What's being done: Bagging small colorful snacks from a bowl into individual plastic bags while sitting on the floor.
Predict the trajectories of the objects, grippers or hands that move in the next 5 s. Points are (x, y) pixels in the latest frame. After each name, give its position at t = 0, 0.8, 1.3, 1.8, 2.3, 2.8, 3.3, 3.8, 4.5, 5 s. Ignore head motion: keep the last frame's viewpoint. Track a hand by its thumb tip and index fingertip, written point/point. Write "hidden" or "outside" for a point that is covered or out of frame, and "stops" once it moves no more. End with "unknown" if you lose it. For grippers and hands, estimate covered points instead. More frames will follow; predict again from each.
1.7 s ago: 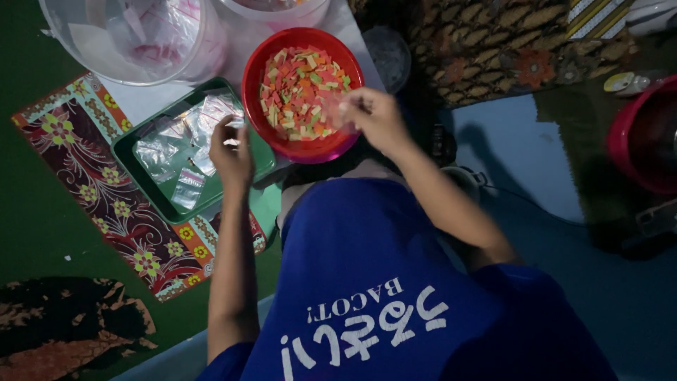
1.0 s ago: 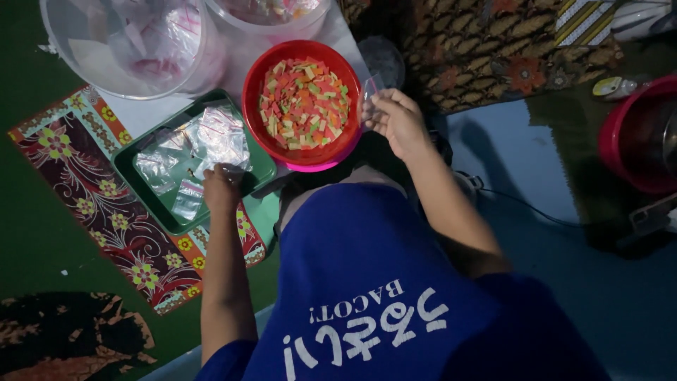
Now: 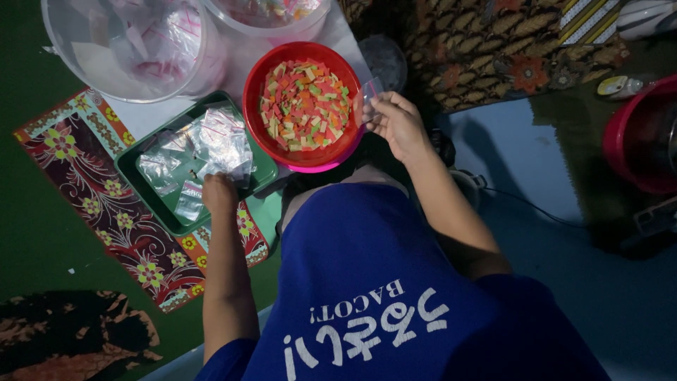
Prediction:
small clear zip bag: (369, 102) (364, 87) hidden hidden hidden hidden hidden hidden hidden hidden
small clear zip bag: hidden (214, 171) (221, 178) (289, 153) (307, 161) (306, 161) (307, 163) (305, 164) (311, 163) (288, 179)
left hand: (227, 177)/(225, 182) (219, 178)/(218, 181) (218, 169)/(220, 169) (300, 167)/(301, 166) (311, 167)/(306, 161) (314, 171)/(308, 163) (318, 175)/(312, 173) (322, 177)/(316, 176) (315, 186)/(317, 179) (293, 200)/(289, 189)
right hand: (373, 98)/(377, 101) (378, 83)/(383, 85) (338, 15)/outside (296, 143)/(296, 140) (317, 158)/(317, 157) (312, 171)/(314, 161) (312, 172)/(314, 165) (317, 176)/(319, 164) (323, 166)/(328, 168) (309, 147)/(303, 120)

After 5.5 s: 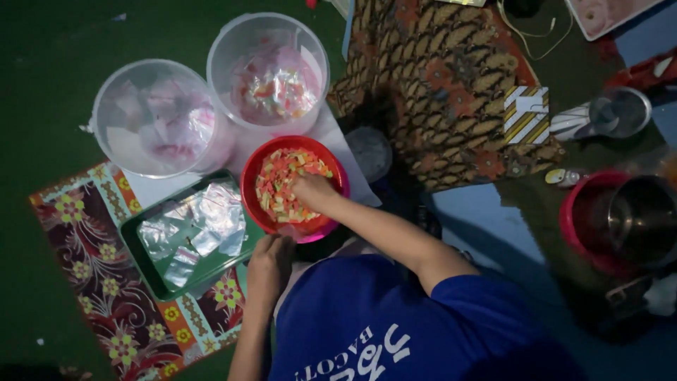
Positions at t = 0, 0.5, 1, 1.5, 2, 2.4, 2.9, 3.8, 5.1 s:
small clear zip bag: (287, 233) (280, 238) (279, 240) (283, 220) (277, 199) (277, 193) (279, 194) (282, 192) (287, 203)
pinch of colorful snack pieces: hidden hidden hidden (305, 178) (311, 179) (314, 180) (310, 181) (285, 186) hidden
left hand: (294, 245)/(291, 242) (282, 251)/(281, 248) (283, 249)/(283, 245) (284, 236)/(285, 227) (278, 209)/(277, 204) (278, 207)/(278, 205) (280, 201)/(272, 191) (283, 202)/(274, 184) (285, 210)/(284, 206)
right hand: (298, 195)/(299, 192) (306, 194)/(305, 183) (300, 186)/(297, 182) (303, 165)/(299, 164) (307, 177)/(306, 178) (314, 183)/(313, 180) (317, 161)/(304, 171) (298, 179)/(286, 175) (288, 205)/(289, 201)

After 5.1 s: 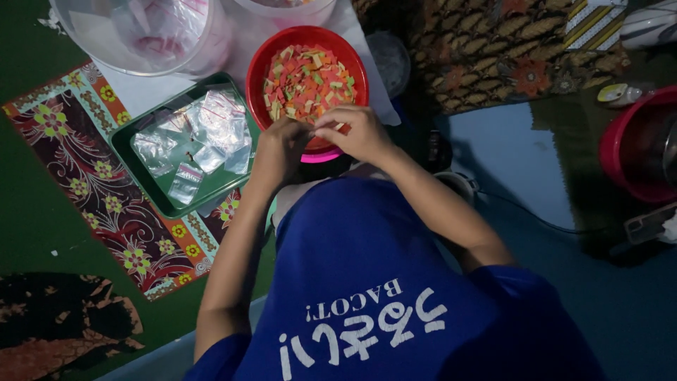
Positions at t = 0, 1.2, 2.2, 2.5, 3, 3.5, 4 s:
left hand: (313, 137)/(312, 132) (247, 170)/(238, 158) (236, 137)/(241, 141) (249, 148)/(244, 147) (263, 156)/(255, 157) (266, 153)/(262, 153) (236, 141)/(224, 157)
right hand: (317, 132)/(318, 126) (379, 11)/(381, 11) (360, 172)/(358, 167) (358, 180)/(357, 178) unknown

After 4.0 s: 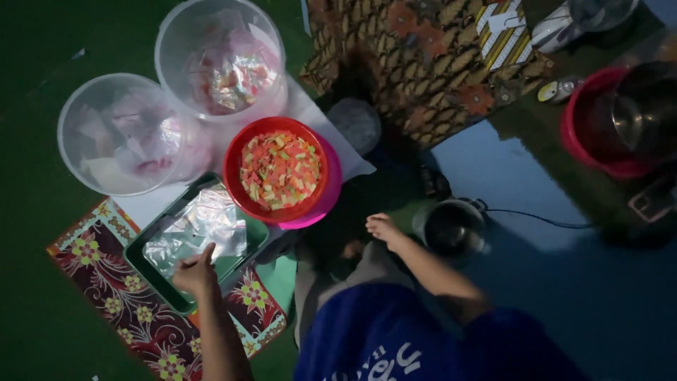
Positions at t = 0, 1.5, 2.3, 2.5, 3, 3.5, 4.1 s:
small clear zip bag: hidden (297, 231) (297, 224) (299, 223) (296, 229) (275, 237) (264, 232)
left hand: (209, 244)/(199, 261) (298, 243)/(290, 237) (304, 238)/(300, 238) (313, 236)/(307, 236) (299, 234)/(297, 234) (274, 258)/(277, 241) (265, 242)/(265, 233)
right hand: (365, 221)/(367, 218) (309, 214)/(309, 211) (300, 238)/(309, 227) (310, 232)/(312, 228) (305, 226)/(312, 231) (284, 230)/(290, 229) (290, 187)/(286, 174)

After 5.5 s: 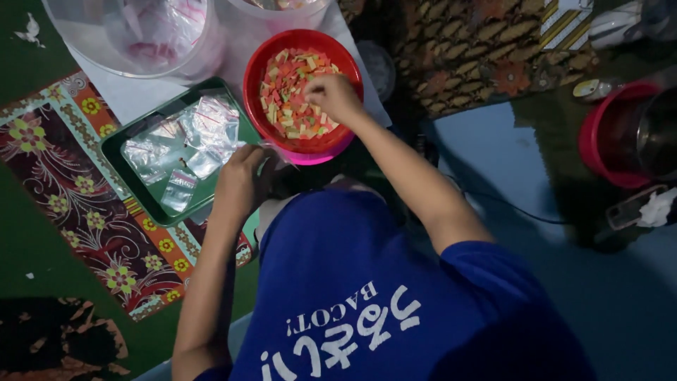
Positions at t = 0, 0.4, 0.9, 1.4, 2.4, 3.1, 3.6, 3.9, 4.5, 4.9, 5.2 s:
small clear zip bag: (274, 157) (283, 135) (283, 134) (279, 121) (298, 118) (299, 123) (303, 123) (306, 124) (303, 130) (306, 121) (309, 128)
pinch of colorful snack pieces: (309, 96) (333, 93) (317, 99) (325, 101) (304, 113) hidden hidden hidden hidden hidden hidden
left hand: (272, 164)/(273, 157) (282, 145)/(280, 139) (282, 147)/(281, 139) (282, 133)/(281, 128) (296, 129)/(290, 105) (297, 130)/(288, 115) (301, 132)/(294, 115) (301, 134)/(302, 125) (295, 137)/(294, 132) (292, 122)/(286, 103) (295, 123)/(298, 122)
right hand: (306, 99)/(305, 96) (338, 72)/(329, 69) (319, 87)/(315, 92) (329, 84)/(315, 88) (302, 96)/(301, 102) (311, 128)/(309, 112) (315, 124)/(310, 110) (314, 124)/(308, 115) (308, 132)/(299, 121) (312, 116)/(308, 110) (310, 118)/(305, 111)

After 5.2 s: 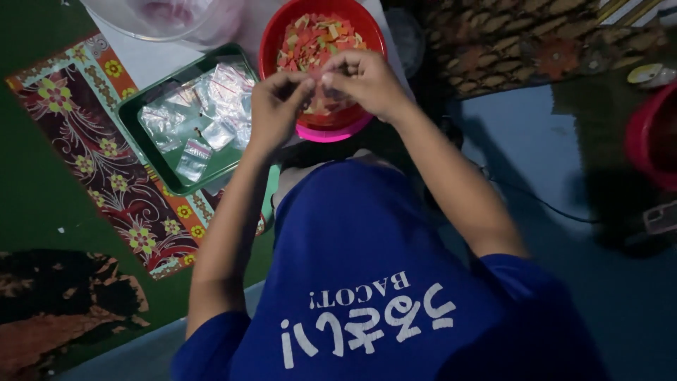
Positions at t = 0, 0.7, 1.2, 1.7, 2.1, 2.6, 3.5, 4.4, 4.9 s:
small clear zip bag: hidden hidden hidden hidden (240, 139) (312, 159) (334, 140) (317, 141) (336, 137)
left hand: (311, 84)/(314, 84) (283, 122)/(275, 115) (234, 139)/(225, 132) (231, 129)/(221, 132) (245, 128)/(239, 136) (306, 149)/(304, 149) (338, 154)/(329, 154) (315, 148)/(319, 147) (330, 157)/(334, 141)
right hand: (327, 80)/(323, 71) (459, 4)/outside (335, 108)/(332, 96) (361, 174)/(356, 169) (310, 174)/(307, 163) (313, 145)/(313, 137) (334, 152)/(338, 145) (323, 141)/(332, 149) (344, 146)/(350, 150)

